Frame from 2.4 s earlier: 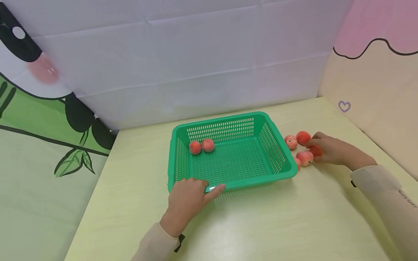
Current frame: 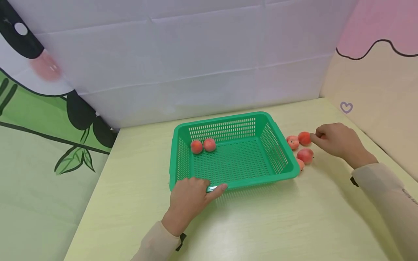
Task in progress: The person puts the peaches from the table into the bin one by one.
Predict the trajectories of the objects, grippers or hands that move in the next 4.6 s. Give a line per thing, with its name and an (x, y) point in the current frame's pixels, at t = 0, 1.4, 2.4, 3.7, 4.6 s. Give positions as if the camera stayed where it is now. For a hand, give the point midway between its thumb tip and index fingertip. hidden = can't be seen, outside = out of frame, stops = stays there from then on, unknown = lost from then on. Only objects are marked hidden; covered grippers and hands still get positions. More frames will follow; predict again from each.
red-pink peach: hidden (262, 131) (245, 133) (222, 127) (222, 133)
right hand: (311, 140) (251, 132) (234, 139) (212, 131) (215, 136)

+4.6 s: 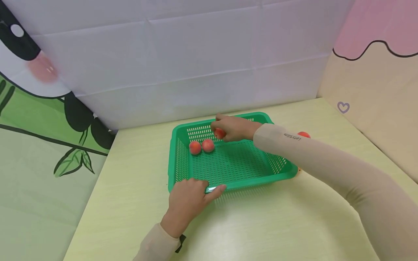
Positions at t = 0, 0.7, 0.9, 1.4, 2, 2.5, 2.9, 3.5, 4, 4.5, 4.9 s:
red-pink peach: (220, 133) (219, 135) (219, 135) (220, 136) (220, 139) (220, 141) (220, 143) (220, 145) (220, 144) (224, 148) (224, 148)

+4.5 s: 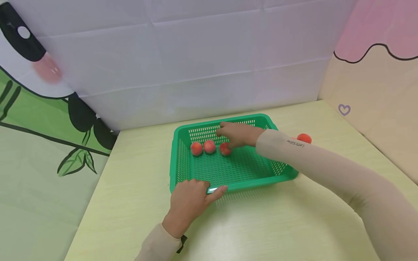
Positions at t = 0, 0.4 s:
right hand: (217, 142) (223, 135)

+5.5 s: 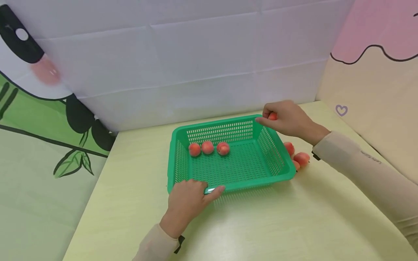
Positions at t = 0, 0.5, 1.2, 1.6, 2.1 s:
orange-red peach: (273, 117) (257, 115) (246, 115) (242, 115) (237, 116)
right hand: (257, 122) (241, 120) (236, 119) (231, 117) (227, 119)

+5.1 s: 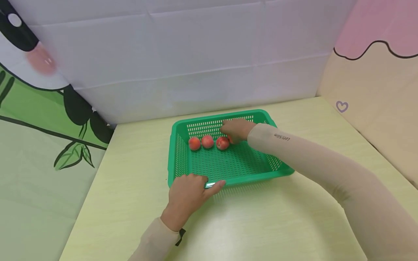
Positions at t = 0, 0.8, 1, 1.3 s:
right hand: (225, 137) (224, 136) (224, 130) (234, 116)

